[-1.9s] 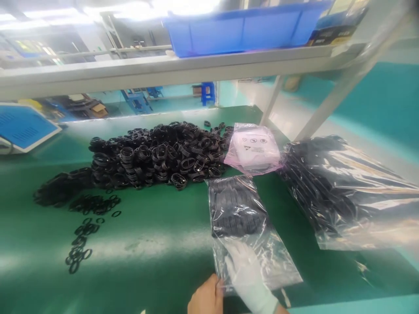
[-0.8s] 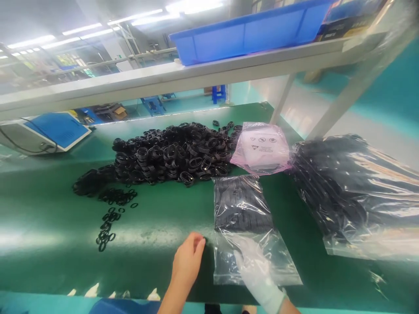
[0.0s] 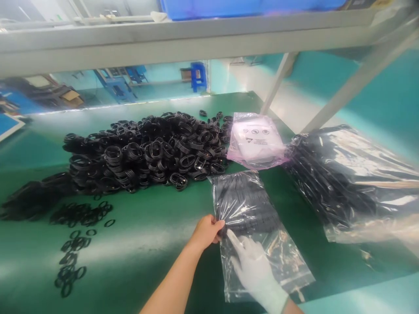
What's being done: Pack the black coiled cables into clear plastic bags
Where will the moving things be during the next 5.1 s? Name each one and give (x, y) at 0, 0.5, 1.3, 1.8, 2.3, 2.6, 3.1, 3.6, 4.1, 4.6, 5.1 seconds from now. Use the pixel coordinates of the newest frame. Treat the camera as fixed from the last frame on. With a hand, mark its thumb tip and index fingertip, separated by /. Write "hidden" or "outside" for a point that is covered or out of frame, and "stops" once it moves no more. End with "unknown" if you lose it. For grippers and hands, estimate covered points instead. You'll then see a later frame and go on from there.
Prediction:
clear plastic bag partly filled with cables: (252, 231) (252, 231) (256, 230) (257, 231) (255, 229) (255, 229) (255, 229) (255, 230) (255, 230) (271, 238) (259, 218)
left hand: (224, 221)/(219, 227) (223, 221)/(218, 225) (225, 222)/(220, 226) (226, 224)/(220, 227) (225, 222)/(220, 227) (225, 222)/(220, 227) (225, 291)/(221, 278) (228, 289)/(231, 294) (212, 232)/(210, 227) (233, 216)/(228, 210) (167, 187)/(174, 186)
right hand: (237, 255)/(229, 231) (238, 255)/(228, 231) (241, 258)/(231, 230) (243, 259)/(231, 231) (242, 259)/(228, 234) (240, 256)/(227, 232) (241, 263)/(226, 245) (233, 255)/(223, 237) (262, 267)/(252, 251) (285, 289)/(273, 265) (218, 240)/(216, 244)

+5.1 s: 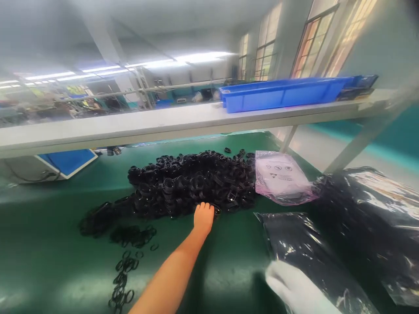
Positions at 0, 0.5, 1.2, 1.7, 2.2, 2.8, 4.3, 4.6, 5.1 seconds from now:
stack of black coiled cables: hidden hidden hidden hidden (226, 231) (218, 266) (220, 275) (216, 275) (217, 276)
left hand: (211, 212)/(215, 212) (196, 214)/(197, 210) (201, 235)/(205, 220) (183, 248)/(185, 232) (151, 237)/(157, 229) (192, 288)/(199, 256) (189, 286)/(195, 264) (210, 280)/(211, 262) (173, 253)/(179, 240)
right hand: (265, 269)/(263, 275) (236, 213)/(232, 201) (216, 241)/(219, 241) (202, 266)/(206, 271) (230, 242)/(230, 224) (216, 266)/(220, 256) (218, 278)/(222, 265) (218, 278)/(222, 264) (215, 277)/(225, 266)

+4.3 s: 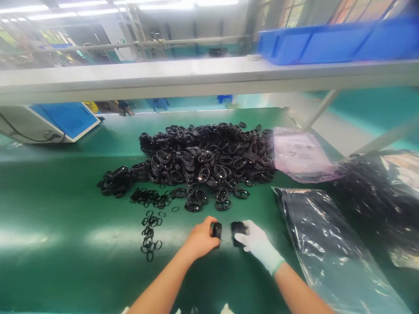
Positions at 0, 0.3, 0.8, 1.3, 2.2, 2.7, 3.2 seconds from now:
stack of black coiled cables: (239, 234) (235, 233) (235, 234) (232, 233) (231, 233) (228, 234) (227, 235)
left hand: (213, 241)/(216, 225) (231, 237)/(229, 224) (195, 215)/(200, 204) (225, 234)/(223, 232) (217, 216)/(216, 217) (219, 240)/(215, 248) (215, 252)/(216, 222)
right hand: (238, 236)/(240, 227) (238, 236)/(240, 226) (234, 235)/(241, 228) (234, 234)/(241, 229) (229, 238)/(240, 227) (228, 237)/(240, 227) (224, 235)/(241, 224)

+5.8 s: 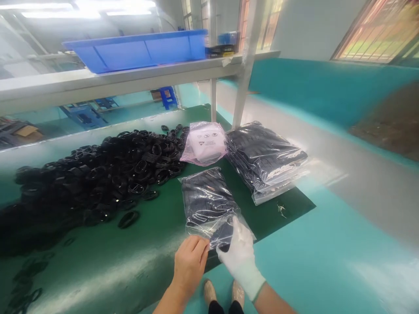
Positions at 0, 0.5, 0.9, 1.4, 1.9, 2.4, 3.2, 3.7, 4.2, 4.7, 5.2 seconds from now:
stack of black coiled cables: (224, 235) (229, 224) (230, 230) (239, 232) (241, 231) (237, 235) (236, 235) (231, 225) (230, 225) hidden hidden
black coiled cable: (129, 220) (129, 220) (129, 220) (129, 220) (129, 220) (129, 220) (129, 220) (129, 220) (129, 220) (129, 220) (129, 235)
left hand: (205, 247)/(209, 246) (225, 246)/(220, 230) (223, 240)/(218, 225) (227, 238)/(223, 224) (231, 235)/(227, 226) (224, 233)/(225, 223) (224, 233)/(222, 220) (226, 233)/(224, 222) (226, 247)/(221, 227) (140, 293)/(147, 283) (111, 244)/(122, 230)
right hand: (222, 246)/(236, 219) (222, 229)/(243, 212) (239, 240)/(245, 218) (253, 249)/(252, 223) (252, 245)/(252, 223) (246, 246)/(244, 227) (242, 248)/(242, 223) (244, 244)/(226, 226) (241, 244)/(227, 222) (226, 281)/(221, 278) (147, 215)/(149, 205)

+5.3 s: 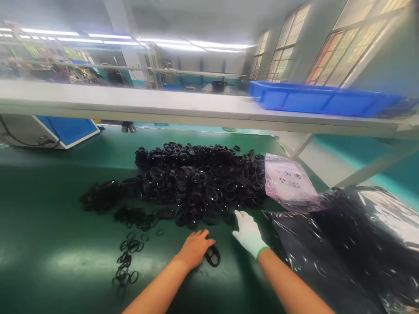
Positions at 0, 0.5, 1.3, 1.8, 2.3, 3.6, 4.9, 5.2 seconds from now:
stack of black coiled cables: hidden (232, 233) (227, 261) (228, 257) (236, 255) (233, 256) (229, 256) (227, 256)
left hand: (201, 250)/(216, 243) (230, 244)/(228, 225) (228, 286)/(231, 238) (228, 281)/(226, 232) (240, 281)/(238, 237) (222, 246)/(225, 230) (191, 227)/(195, 228) (217, 252)/(216, 256)
right hand: (238, 231)/(237, 212) (252, 237)/(247, 222) (238, 266)/(223, 242) (231, 265)/(225, 245) (241, 243)/(228, 243) (232, 258)/(232, 245) (228, 255)/(232, 251) (228, 254)/(231, 249)

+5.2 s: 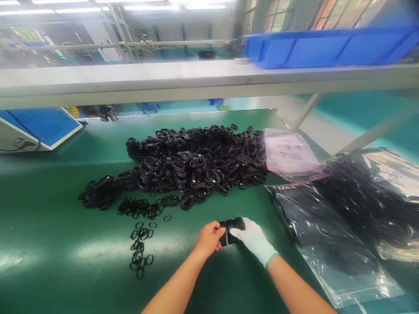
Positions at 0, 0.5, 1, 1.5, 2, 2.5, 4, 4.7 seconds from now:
left hand: (223, 229)/(223, 233) (220, 222)/(220, 227) (204, 227)/(210, 230) (217, 249)/(213, 222) (219, 248)/(220, 220) (223, 254)/(220, 225) (237, 248)/(228, 213) (225, 251)/(221, 221)
right hand: (234, 230)/(237, 224) (228, 234)/(238, 224) (228, 234)/(237, 224) (228, 235)/(237, 224) (229, 234)/(238, 224) (227, 239)/(239, 221) (233, 234)/(241, 225) (231, 234)/(240, 225)

